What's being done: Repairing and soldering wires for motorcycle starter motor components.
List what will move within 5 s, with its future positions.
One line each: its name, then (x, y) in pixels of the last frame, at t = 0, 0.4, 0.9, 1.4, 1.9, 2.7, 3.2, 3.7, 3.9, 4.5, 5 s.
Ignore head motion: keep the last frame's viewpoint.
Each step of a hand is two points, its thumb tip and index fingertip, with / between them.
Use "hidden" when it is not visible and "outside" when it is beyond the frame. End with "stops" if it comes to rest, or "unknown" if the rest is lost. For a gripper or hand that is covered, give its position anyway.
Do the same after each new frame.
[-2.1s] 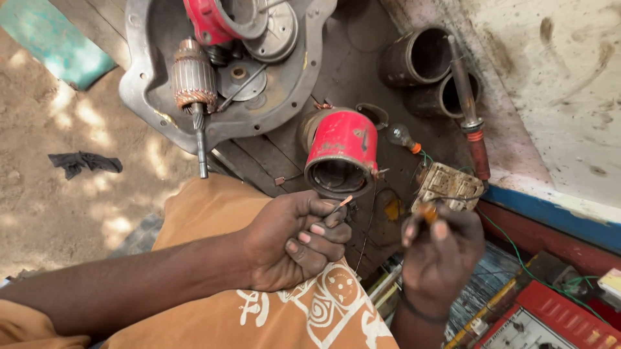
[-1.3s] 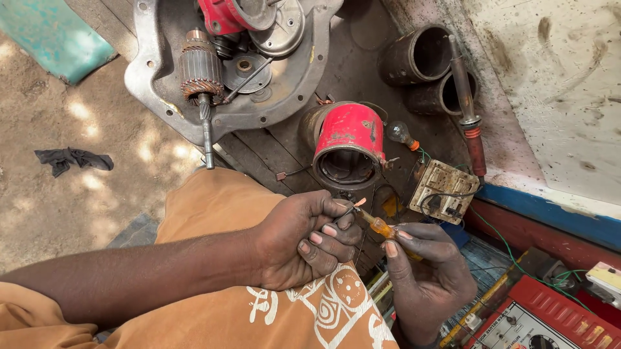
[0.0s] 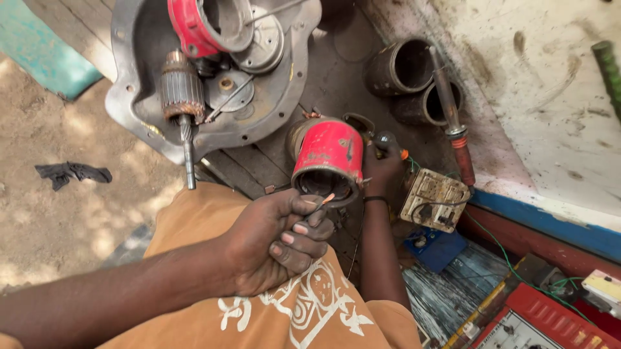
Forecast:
carbon brush with copper lead wire: (321, 204) (323, 193) (377, 289) (371, 333) (363, 342) (358, 218) (317, 152) (329, 185) (332, 198) (328, 208) (335, 206)
small amber-handled screwdriver: (370, 142) (367, 137) (439, 241) (407, 318) (407, 313) (398, 152) (363, 119) (398, 205) (373, 213) (365, 216) (367, 215)
left hand: (315, 205)/(302, 221) (311, 196)/(300, 205) (353, 286)/(361, 267) (337, 337)/(367, 316) (324, 343)/(351, 320) (342, 222)/(341, 209) (304, 153)/(303, 165) (324, 189)/(306, 204) (328, 203)/(304, 217) (323, 210)/(298, 226) (331, 209)/(306, 223)
right hand: (373, 141)/(377, 143) (375, 143)/(376, 141) (465, 244)/(459, 233) (447, 325)/(438, 310) (442, 320)/(436, 310) (404, 158)/(408, 155) (369, 124)/(371, 121) (424, 212)/(429, 202) (396, 224)/(405, 219) (385, 226)/(393, 226) (391, 225)/(400, 224)

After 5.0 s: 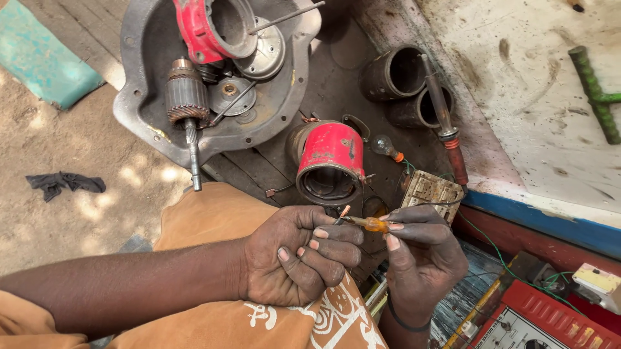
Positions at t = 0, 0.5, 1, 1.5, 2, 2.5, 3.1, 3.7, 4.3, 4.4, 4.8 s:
carbon brush with copper lead wire: (341, 216) (338, 204) (344, 218) (334, 261) (342, 298) (368, 320) outside outside (375, 304) (369, 299) (357, 286)
small amber-handled screwdriver: (370, 224) (399, 186) (351, 186) (358, 193) (357, 203) stops
left hand: (338, 219)/(314, 233) (333, 212)/(316, 226) (338, 223)/(323, 240) (331, 274)/(317, 289) (334, 309)/(325, 328) (359, 312)/(362, 348) outside outside (357, 320)/(365, 301) (352, 313)/(361, 298) (344, 297)/(351, 285)
right hand: (393, 233)/(400, 232) (398, 196)/(408, 194) (353, 194)/(358, 187) (363, 205)/(373, 204) (383, 266)/(384, 262) (406, 323)/(409, 312) outside outside (417, 318)/(413, 314) (411, 307)/(407, 303) (394, 286)/(390, 284)

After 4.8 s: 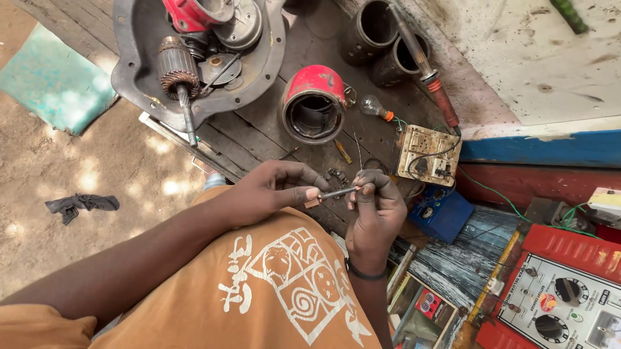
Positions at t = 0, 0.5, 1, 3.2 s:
carbon brush with copper lead wire: (333, 195) (331, 184) (254, 165) (273, 94)
left hand: (315, 195)/(324, 192) (318, 188)/(315, 193) (247, 168)/(246, 166) (256, 121)/(252, 98)
right hand: (364, 182)/(361, 183) (353, 174)/(347, 176) (382, 180)/(380, 174) (505, 233)/(535, 248)

